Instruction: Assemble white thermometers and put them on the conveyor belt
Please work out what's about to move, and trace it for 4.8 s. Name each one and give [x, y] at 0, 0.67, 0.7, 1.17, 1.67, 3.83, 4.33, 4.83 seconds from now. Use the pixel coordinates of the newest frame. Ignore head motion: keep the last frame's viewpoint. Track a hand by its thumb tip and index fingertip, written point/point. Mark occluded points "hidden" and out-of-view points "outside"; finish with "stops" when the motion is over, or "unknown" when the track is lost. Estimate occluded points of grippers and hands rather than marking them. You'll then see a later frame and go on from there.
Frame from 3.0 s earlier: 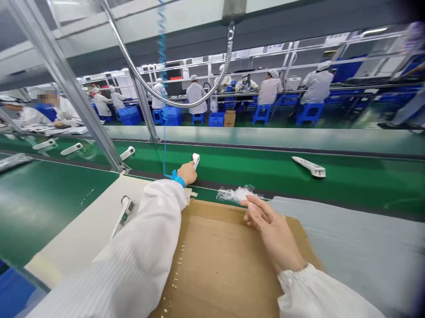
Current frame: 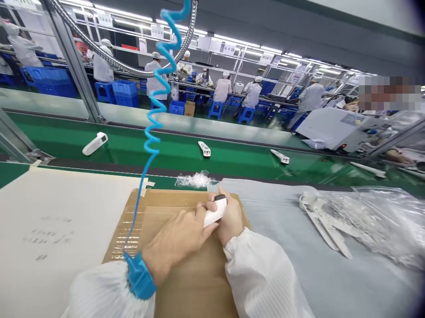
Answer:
white thermometer body: [212, 213] [178, 205] [179, 204] [157, 146] [62, 135] stops
white thermometer body: [205, 149] [205, 149] [205, 149] [205, 149] [189, 140] [184, 192] stops
white thermometer cover: [214, 215] [178, 207] [179, 207] [158, 146] [62, 135] stops
white thermometer cover: hidden hidden hidden hidden hidden [326, 220] [336, 223] [325, 217]
left hand: [216, 222]/[208, 207] [206, 203]/[207, 190] [205, 203]/[205, 189] [154, 152]/[151, 150] [192, 148]/[187, 148] [177, 183]/[175, 181] unknown
right hand: [222, 179]/[211, 197] [208, 189]/[195, 189] [210, 187]/[196, 188] [216, 182]/[208, 183] [214, 183]/[206, 186] [313, 201]/[325, 213] [198, 187]/[201, 184] [323, 214]/[333, 217]

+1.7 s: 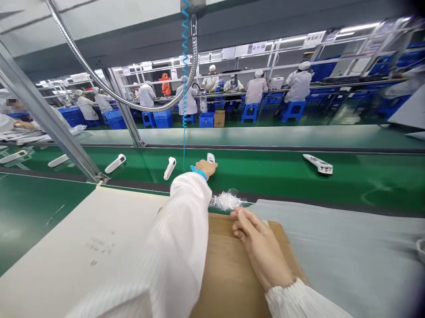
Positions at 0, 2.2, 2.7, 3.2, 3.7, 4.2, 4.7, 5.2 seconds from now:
white thermometer body: [211, 159] [187, 230] [188, 233] [188, 236] [190, 224] [196, 232] [229, 255] [175, 257]
white thermometer cover: hidden outside outside outside [244, 231] [217, 218] [234, 244] [198, 237]
left hand: [218, 163]/[213, 163] [198, 207]/[197, 203] unknown
right hand: [241, 210]/[234, 211] outside [225, 209]/[230, 207] outside [249, 212]/[256, 195] [223, 214]/[222, 197] [251, 201]/[238, 220] [225, 209]/[215, 211]

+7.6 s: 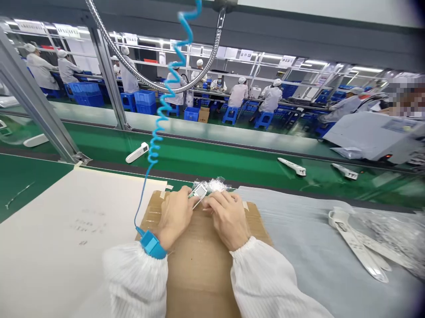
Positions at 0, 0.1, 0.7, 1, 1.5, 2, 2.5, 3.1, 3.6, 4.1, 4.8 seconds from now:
white thermometer body: [197, 195] [190, 194] [200, 195] [209, 195] [214, 189] [223, 189] [230, 194] [230, 204] [223, 199] stops
white thermometer cover: [359, 247] [359, 247] [352, 229] [354, 229] [223, 189] [227, 190] [230, 196] [228, 206] [220, 202] [221, 208] [221, 202]
left hand: [194, 196]/[194, 195] [191, 189]/[190, 192] [202, 188]/[198, 183] [213, 192]/[205, 184] [215, 196]/[211, 184] [216, 198]/[215, 187] [223, 205]/[228, 190] [229, 214]/[216, 198] [227, 204]/[225, 189] [235, 210]/[229, 191] [214, 195]/[217, 219]
right hand: [214, 198]/[209, 205] [221, 191]/[218, 193] [346, 227]/[352, 231] [341, 225]/[346, 231] [221, 188]/[210, 188] [230, 192]/[220, 183] [240, 185]/[223, 185] [248, 183]/[231, 197] [231, 193]/[215, 190] [235, 194]/[219, 196] [249, 188]/[231, 185]

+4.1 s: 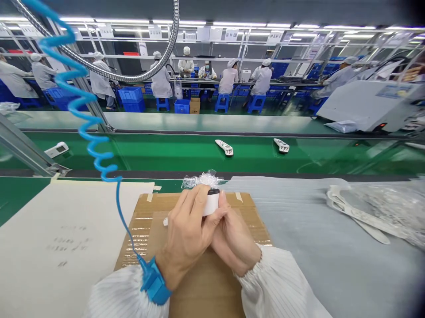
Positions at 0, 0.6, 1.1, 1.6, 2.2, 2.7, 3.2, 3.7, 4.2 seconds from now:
white thermometer body: [205, 205] [214, 199] [160, 155] [62, 149] stops
white thermometer body: [224, 148] [224, 148] [224, 148] [215, 159] [198, 181] [174, 202] [168, 209] [171, 209] [161, 205]
white thermometer cover: [205, 207] [215, 198] [160, 155] [62, 149] stops
white thermometer cover: hidden hidden [362, 214] [362, 214] [362, 214] [362, 214] [362, 214] [353, 214] [217, 196]
left hand: [220, 208]/[212, 188] [199, 193]/[205, 217] [162, 157]/[159, 154] unknown
right hand: [218, 190]/[202, 194] [234, 180]/[215, 179] [219, 185]/[216, 185] [219, 186]/[215, 188] [217, 188]/[215, 186] [205, 202]/[201, 211] [256, 178]/[252, 175] [350, 200]/[365, 196] [229, 170]/[214, 174]

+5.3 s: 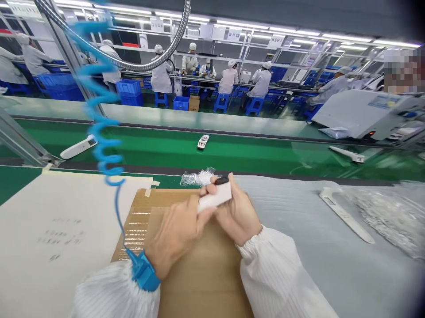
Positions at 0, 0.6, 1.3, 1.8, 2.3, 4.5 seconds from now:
white thermometer body: [212, 196] [195, 191] [140, 146] [140, 146] [140, 146] hidden
white thermometer body: [203, 141] [203, 141] [187, 138] [189, 153] [206, 196] [204, 188]
white thermometer cover: [214, 199] [198, 195] [140, 146] [140, 146] [140, 146] hidden
white thermometer cover: [346, 215] [346, 215] [346, 215] [346, 215] [346, 215] [209, 186]
left hand: [214, 207]/[206, 201] [207, 204]/[200, 184] [189, 138]/[181, 141] [196, 150]/[190, 137] [195, 197]/[200, 195] [203, 196]/[199, 183]
right hand: [234, 170]/[217, 184] [219, 181]/[204, 183] [216, 182]/[211, 184] [216, 183]/[212, 182] [216, 187]/[214, 186] [217, 179]/[204, 177]

